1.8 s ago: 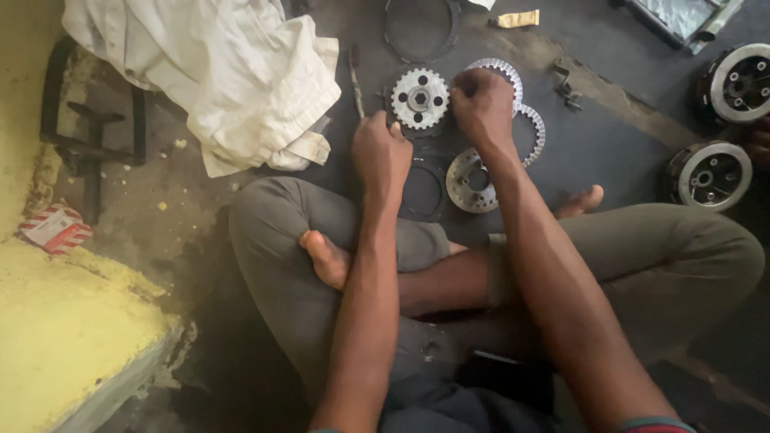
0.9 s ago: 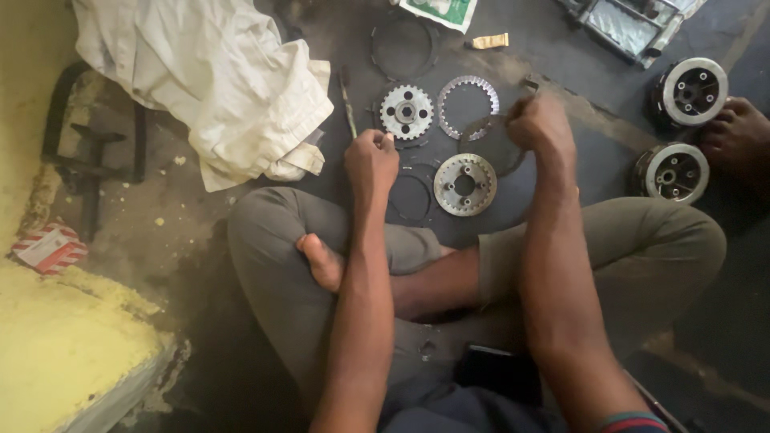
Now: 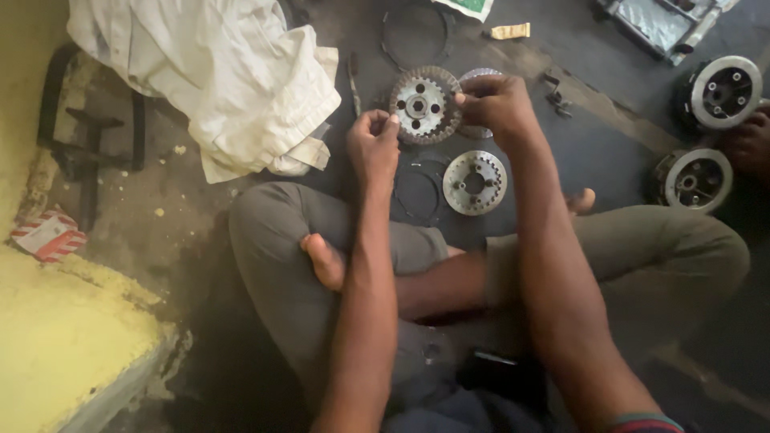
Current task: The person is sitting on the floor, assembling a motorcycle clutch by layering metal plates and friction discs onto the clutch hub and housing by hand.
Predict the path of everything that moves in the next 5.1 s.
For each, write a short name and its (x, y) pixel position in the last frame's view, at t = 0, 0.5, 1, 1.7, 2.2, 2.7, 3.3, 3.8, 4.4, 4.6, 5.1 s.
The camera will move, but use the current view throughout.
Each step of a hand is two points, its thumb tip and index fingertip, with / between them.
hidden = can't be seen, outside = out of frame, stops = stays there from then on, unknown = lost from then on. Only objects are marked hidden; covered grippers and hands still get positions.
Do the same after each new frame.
black friction disc: (413, 195) (413, 195) (413, 195) (413, 195) (413, 195) (413, 195) (413, 195) (413, 195) (416, 187) (417, 156) (418, 106)
left hand: (395, 118)/(392, 120) (388, 122)/(383, 117) (391, 124)/(388, 120) (392, 128)/(388, 123) (392, 131)/(390, 125) (395, 131)/(389, 128) (411, 156)/(399, 139) (401, 163)/(401, 155) (400, 163)/(404, 156) (399, 140)/(390, 127) (400, 120)/(386, 115)
right hand: (458, 97)/(461, 89) (453, 92)/(455, 88) (448, 90)/(452, 84) (447, 86)/(450, 78) (447, 83)/(448, 75) (449, 85)/(449, 78) (479, 78)/(483, 71) (476, 88)/(478, 80) (474, 79)/(477, 74) (472, 77)/(476, 72) (451, 87)/(456, 85)

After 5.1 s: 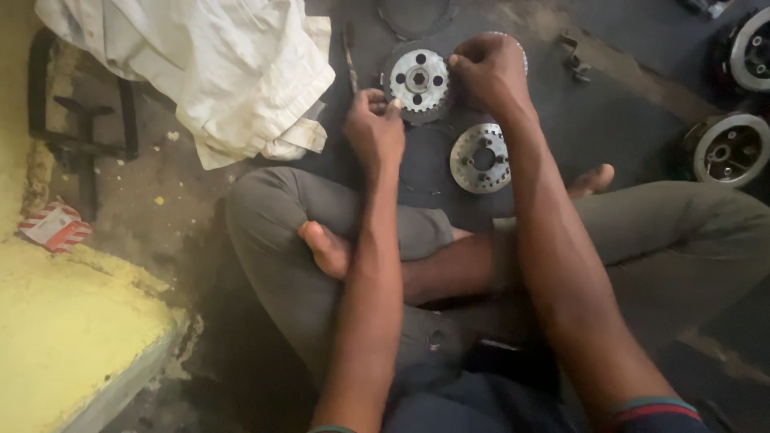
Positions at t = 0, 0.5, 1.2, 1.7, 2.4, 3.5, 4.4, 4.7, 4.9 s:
silver toothed clutch hub: (419, 79) (419, 79) (424, 90) (430, 112) stops
black friction disc: (417, 83) (419, 83) (423, 92) (429, 114) stops
left hand: (398, 99)/(383, 94) (391, 104)/(384, 97) (389, 108)/(386, 98) (396, 122)/(391, 113) stops
right hand: (454, 61)/(459, 58) (453, 54)/(455, 47) (461, 71)/(463, 64) (470, 99)/(471, 88) (436, 147)/(417, 158) (411, 153)/(405, 155) (401, 106)/(400, 105) (402, 100)/(400, 98) (402, 97)/(401, 95)

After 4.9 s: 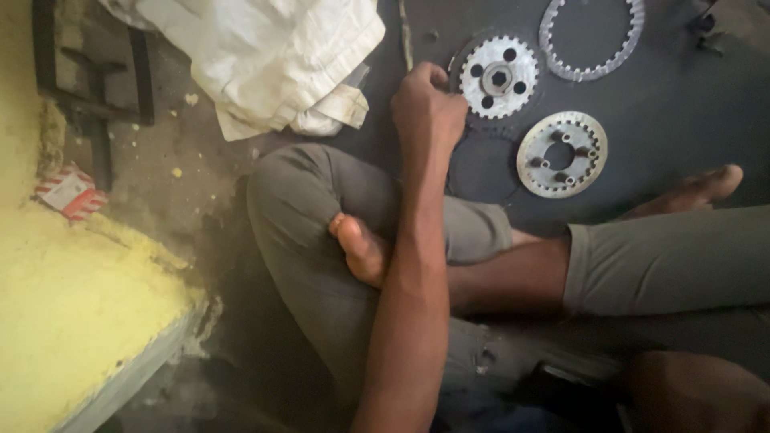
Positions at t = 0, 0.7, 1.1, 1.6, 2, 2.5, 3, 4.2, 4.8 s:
toothed steel clutch plate: (592, 32) (592, 32) (592, 32) (592, 32) (578, 44) (585, 42) (515, 85) (522, 54) (501, 83)
left hand: (450, 96)/(445, 83) (456, 135)/(455, 127) (473, 147)/(474, 136) (470, 144)/(473, 143) (522, 169)/(529, 152) (526, 128)/(519, 109) (449, 65)/(466, 67) (451, 59)/(457, 54) (451, 88)/(449, 73)
right hand: (463, 69)/(460, 64) (529, 193)/(520, 172) (589, 90)/(582, 80) (554, 105)/(569, 88) (627, 47)/(645, 23) (644, 13)/(642, 24) (563, 54)/(579, 47) (601, 16)/(597, 15) (549, 70)/(552, 53)

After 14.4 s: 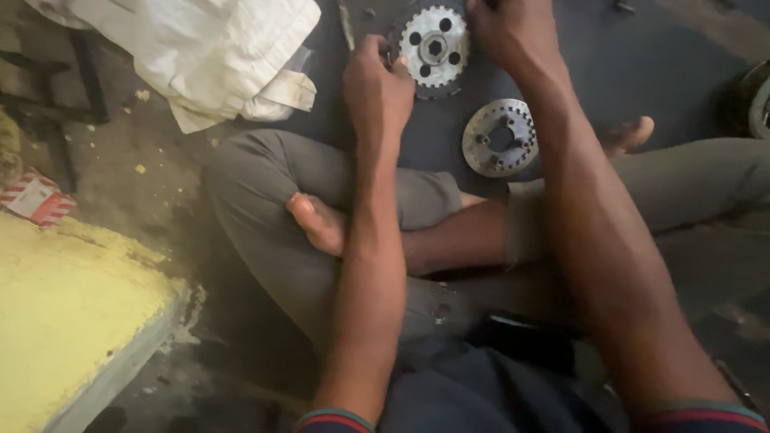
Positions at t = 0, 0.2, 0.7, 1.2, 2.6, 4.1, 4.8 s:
black friction disc: (433, 48) (433, 49) (429, 54) (431, 57) (434, 56) hidden (521, 14)
brownish toothed clutch plate: hidden hidden hidden hidden hidden (434, 50) (445, 83)
left hand: (401, 57)/(387, 48) (401, 59)/(389, 51) (394, 64)/(384, 46) (395, 58)/(384, 49) (400, 53)/(390, 45) (464, 88)/(423, 4) (465, 118)/(433, 36)
right hand: outside (474, 2)/outside (474, 27)/(484, 14) (476, 25)/(479, 19) (472, 26)/(476, 15) unknown

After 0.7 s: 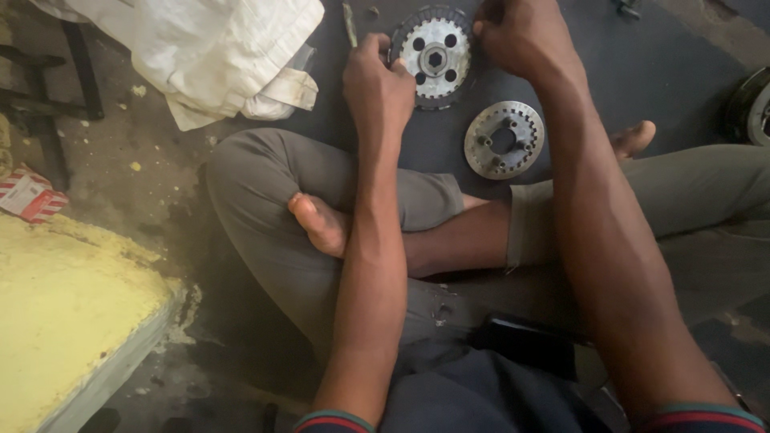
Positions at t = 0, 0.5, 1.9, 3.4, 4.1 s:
black friction disc: (433, 53) (435, 56) (438, 55) hidden (525, 14)
brownish toothed clutch plate: hidden hidden hidden (438, 49) (449, 82)
left hand: (398, 62)/(388, 44) (399, 56)/(387, 47) (404, 51)/(394, 43) (467, 88)/(428, 2) (469, 118)/(439, 34)

